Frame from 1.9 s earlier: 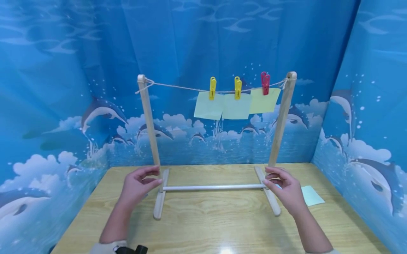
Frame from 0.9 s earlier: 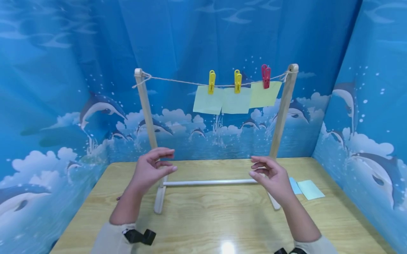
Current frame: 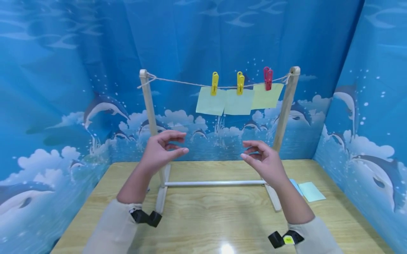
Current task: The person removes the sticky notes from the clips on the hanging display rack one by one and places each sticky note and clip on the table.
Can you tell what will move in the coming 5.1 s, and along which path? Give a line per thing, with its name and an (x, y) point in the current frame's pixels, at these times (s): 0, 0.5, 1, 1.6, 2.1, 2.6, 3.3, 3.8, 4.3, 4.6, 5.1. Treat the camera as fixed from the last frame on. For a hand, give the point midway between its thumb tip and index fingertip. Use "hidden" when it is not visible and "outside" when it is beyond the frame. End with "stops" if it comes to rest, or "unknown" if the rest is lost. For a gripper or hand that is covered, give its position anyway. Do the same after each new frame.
yellow clothespin: (214, 83) (214, 83) (214, 83) (214, 83) (214, 83) (214, 83) (216, 87) (214, 88) (209, 83) (207, 77) (202, 92)
pale green sticky note: (211, 102) (211, 102) (211, 102) (211, 102) (211, 102) (211, 102) (213, 104) (214, 105) (213, 110) (211, 114) (221, 118)
left hand: (186, 142) (191, 129) (196, 113) (201, 91) (210, 80) (215, 76) (219, 81) (215, 83) (207, 75) (202, 71) (194, 86)
right hand: (242, 149) (234, 135) (229, 128) (224, 122) (222, 118) (220, 114) (218, 115) (221, 116) (220, 123) (220, 127) (230, 132)

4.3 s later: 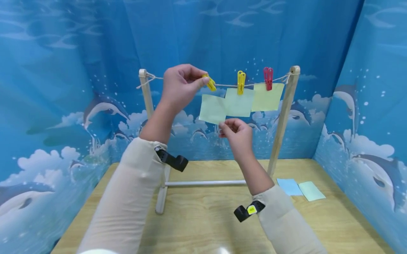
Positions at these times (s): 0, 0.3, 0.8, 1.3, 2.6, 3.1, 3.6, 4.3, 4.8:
yellow clothespin: (210, 83) (208, 76) (203, 92) (200, 107) (170, 150) (159, 160) (150, 172) (135, 185) (127, 195)
pale green sticky note: (213, 109) (211, 113) (222, 118) (231, 125) (255, 148) (262, 156) (273, 162) (288, 170) (299, 179)
left hand: (208, 75) (203, 71) (195, 86) (192, 102) (163, 149) (153, 159) (144, 170) (130, 184) (123, 197)
right hand: (220, 123) (220, 126) (230, 132) (241, 137) (265, 159) (273, 166) (283, 171) (297, 182) (309, 190)

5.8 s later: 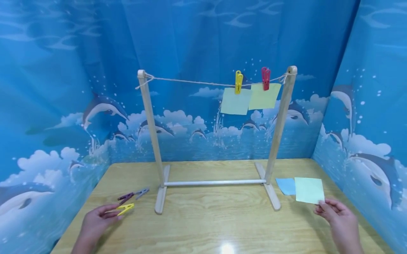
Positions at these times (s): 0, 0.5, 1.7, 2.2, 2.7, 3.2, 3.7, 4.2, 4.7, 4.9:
pale green sticky note: (309, 190) (304, 195) (294, 199) stops
left hand: (120, 212) (120, 214) (122, 213) (122, 207) (132, 200) (142, 191) (154, 180) (167, 169) (176, 162) (181, 159)
right hand: (320, 202) (312, 207) (305, 214) (305, 206) (296, 194) (292, 188) (288, 176) (279, 165) (270, 156) (266, 151)

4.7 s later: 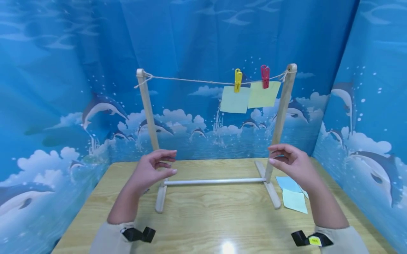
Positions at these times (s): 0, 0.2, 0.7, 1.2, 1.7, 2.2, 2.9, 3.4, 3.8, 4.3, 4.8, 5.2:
yellow clothespin: (238, 80) (238, 80) (238, 80) (238, 80) (238, 80) (238, 80) (238, 80) (242, 85) (238, 89) (231, 81) (225, 82) (219, 87)
pale green sticky note: (235, 99) (235, 99) (235, 99) (235, 99) (235, 99) (235, 99) (236, 102) (241, 102) (240, 102) (238, 108) (241, 112) (243, 116)
left hand: (176, 161) (180, 158) (192, 145) (204, 130) (216, 112) (229, 92) (240, 76) (246, 85) (240, 85) (230, 76) (222, 80) (217, 87)
right hand: (270, 154) (266, 149) (259, 138) (251, 126) (245, 116) (243, 111) (242, 111) (243, 111) (244, 113) (245, 119) (247, 123) (250, 127)

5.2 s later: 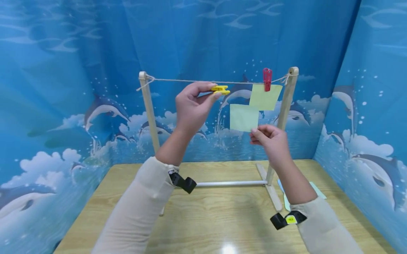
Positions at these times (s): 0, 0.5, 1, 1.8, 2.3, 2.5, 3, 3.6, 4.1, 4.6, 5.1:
yellow clothespin: (221, 90) (207, 97) (190, 109) (171, 126) (161, 136) (160, 141) (153, 154) (147, 169) (145, 180) (148, 189) (151, 196)
pale green sticky note: (244, 119) (250, 122) (257, 124) (262, 133) (266, 138) (268, 140) (270, 147) (275, 156) (284, 164) (292, 171) (300, 178)
left hand: (218, 89) (203, 93) (184, 104) (165, 123) (154, 133) (153, 138) (148, 153) (142, 169) (140, 184) (144, 193) (145, 201)
right hand: (251, 129) (259, 132) (266, 134) (272, 143) (276, 148) (277, 150) (279, 157) (285, 166) (293, 176) (301, 183) (310, 191)

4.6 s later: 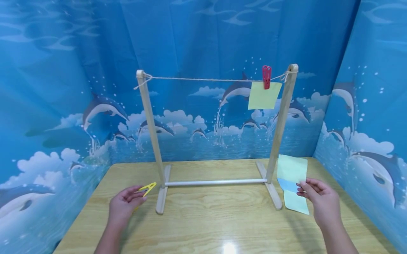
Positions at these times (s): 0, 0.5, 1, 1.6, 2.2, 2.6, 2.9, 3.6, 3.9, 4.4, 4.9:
yellow clothespin: (148, 188) (150, 196) (151, 200) (150, 202) (150, 202) (150, 203) (150, 203) (152, 204) (152, 204) (152, 204) hidden
pale green sticky note: (292, 169) (300, 177) (311, 188) (311, 189) (317, 200) (319, 205) (318, 207) stops
left hand: (143, 192) (145, 200) (146, 204) (146, 207) (146, 208) (147, 209) (145, 209) (148, 199) (154, 194) (164, 185) (182, 172)
right hand: (301, 181) (310, 189) (321, 200) (321, 201) (329, 208) (331, 214) (331, 216) (329, 199) (318, 192) (305, 175) (296, 160)

